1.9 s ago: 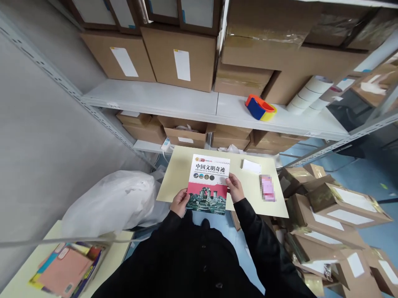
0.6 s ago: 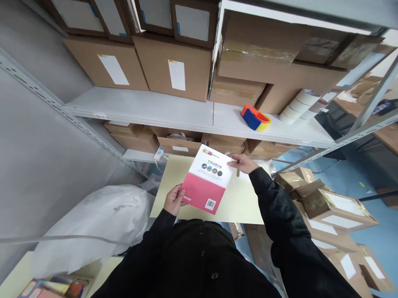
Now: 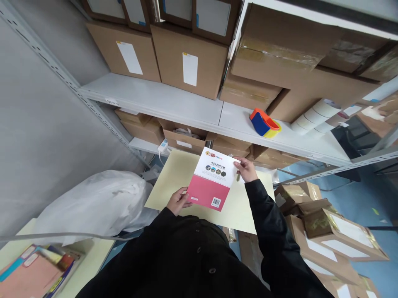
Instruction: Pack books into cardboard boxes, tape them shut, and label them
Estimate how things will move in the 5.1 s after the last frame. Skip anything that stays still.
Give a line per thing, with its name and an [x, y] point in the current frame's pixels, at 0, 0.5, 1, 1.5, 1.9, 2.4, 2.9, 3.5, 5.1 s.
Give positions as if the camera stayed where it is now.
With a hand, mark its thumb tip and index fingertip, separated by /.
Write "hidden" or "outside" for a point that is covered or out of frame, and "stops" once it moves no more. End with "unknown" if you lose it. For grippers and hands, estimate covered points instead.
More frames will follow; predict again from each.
pink and white paperback book: [212, 179] [218, 186] [214, 174] [206, 174] [206, 174] [185, 175] [179, 171] [179, 168] [179, 167]
left hand: [192, 195]/[191, 190] [194, 194]/[194, 188] [191, 193]/[193, 185] [184, 188]/[185, 184] [184, 186]/[186, 182] [167, 182]/[171, 179] [165, 179]/[167, 172] [166, 177]/[168, 170] [272, 132]/[263, 126]
right hand: [233, 163]/[233, 160] [237, 166]/[235, 159] [225, 154]/[225, 153] [231, 156]/[232, 154] [229, 152]/[231, 154] [198, 181]/[203, 169] [188, 177]/[192, 170] [186, 176]/[192, 168] [273, 128]/[276, 125]

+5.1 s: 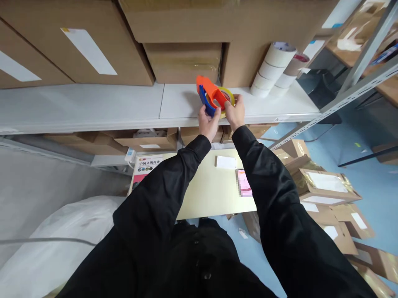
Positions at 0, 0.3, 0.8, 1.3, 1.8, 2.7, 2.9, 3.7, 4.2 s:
orange and blue tape dispenser: [215, 98] [208, 144] [214, 190] [216, 189] [216, 188] stops
white foam wrapping sheet: hidden hidden hidden hidden hidden hidden hidden [85, 265] [41, 277]
left hand: [218, 109]/[210, 104] [209, 158]/[198, 152] [211, 198]/[206, 192] [213, 197]/[207, 190] [191, 201]/[181, 194] [79, 270]/[71, 264] [50, 281]/[58, 264] [67, 273]/[61, 259] [57, 270]/[54, 259]
right hand: [225, 102]/[230, 97] [218, 158]/[227, 145] [217, 198]/[224, 190] [218, 196]/[226, 189] [216, 198]/[219, 186] [124, 255]/[120, 250] [86, 281]/[90, 280] [96, 268]/[105, 263] [74, 268]/[88, 263]

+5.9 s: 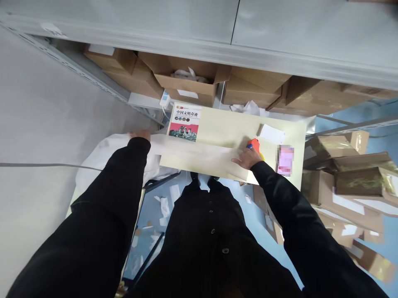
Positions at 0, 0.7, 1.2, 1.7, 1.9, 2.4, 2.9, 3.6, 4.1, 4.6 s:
pink and white paperback book: [185, 123] [185, 123] [185, 123] [185, 124] [187, 122] [186, 108] [210, 150] [218, 155] [217, 155] [228, 153]
white foam wrapping sheet: [190, 154] [186, 154] [183, 154] [180, 154] [180, 154] [180, 154] [180, 154] [180, 154] [180, 154] [179, 150]
left hand: [154, 133]/[154, 135] [186, 169]/[183, 154] [179, 168]/[174, 153] [173, 136]/[169, 128] [174, 133]/[173, 130] [170, 120]/[170, 117] [196, 159]/[196, 155] [210, 169]/[209, 158] [208, 176]/[211, 162] [211, 171]/[217, 158]
right hand: [232, 160]/[242, 162] [216, 164]/[227, 154] [224, 166]/[232, 157] [194, 137]/[199, 131] [191, 132]/[194, 130] [195, 116]/[198, 113] [224, 155]/[224, 151] [228, 172]/[235, 163] [226, 168]/[233, 164] [234, 167]/[239, 166]

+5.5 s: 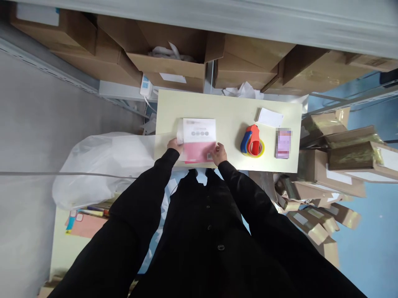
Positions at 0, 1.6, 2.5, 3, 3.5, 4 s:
pink and white paperback book: [200, 141] [204, 138] [192, 138] [188, 141] [162, 107] [156, 105]
white foam wrapping sheet: [180, 149] [197, 149] [196, 145] [193, 147] [172, 118] [166, 115]
right hand: [211, 152]/[218, 143] [213, 152]/[222, 144] [189, 156]/[192, 146] [205, 157]/[212, 149] [187, 135]/[189, 128] [187, 139]/[189, 131]

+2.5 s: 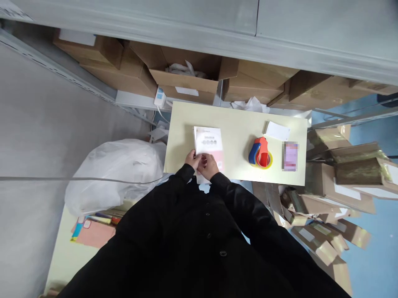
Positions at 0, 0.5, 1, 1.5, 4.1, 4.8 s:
pink and white paperback book: [210, 149] [203, 151] [186, 121] [181, 119] outside outside
white foam wrapping sheet: [208, 155] [203, 157] [185, 128] [180, 125] outside outside
left hand: [202, 154]/[200, 153] [200, 166]/[189, 156] [183, 142]/[176, 131] [183, 148]/[178, 136] outside outside
right hand: [201, 165]/[204, 155] [214, 166]/[220, 159] [197, 145]/[200, 138] [198, 148]/[200, 140] outside unknown

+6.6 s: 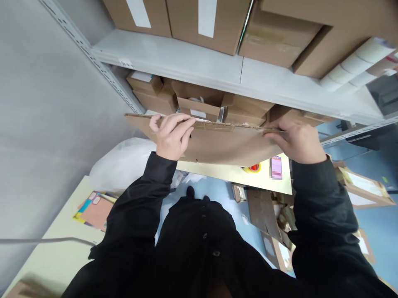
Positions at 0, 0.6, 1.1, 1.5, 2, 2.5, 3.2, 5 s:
brown cardboard box: [208, 141] [205, 138] [209, 141] [211, 142] [206, 146] [205, 139] [211, 140] [217, 145]
left hand: [191, 128]/[193, 122] [190, 123]/[188, 125] [190, 132]/[190, 134] [189, 131]/[190, 133] [185, 135]/[185, 138] [168, 133]/[168, 116] [175, 140]/[183, 121] [189, 150]/[192, 130]
right hand: [267, 133]/[267, 129] [252, 133]/[254, 131] [247, 134]/[246, 135] [241, 134]/[241, 132] [236, 131]/[236, 128] [241, 119]/[244, 119] [248, 121]/[249, 121] [254, 123]/[255, 123]

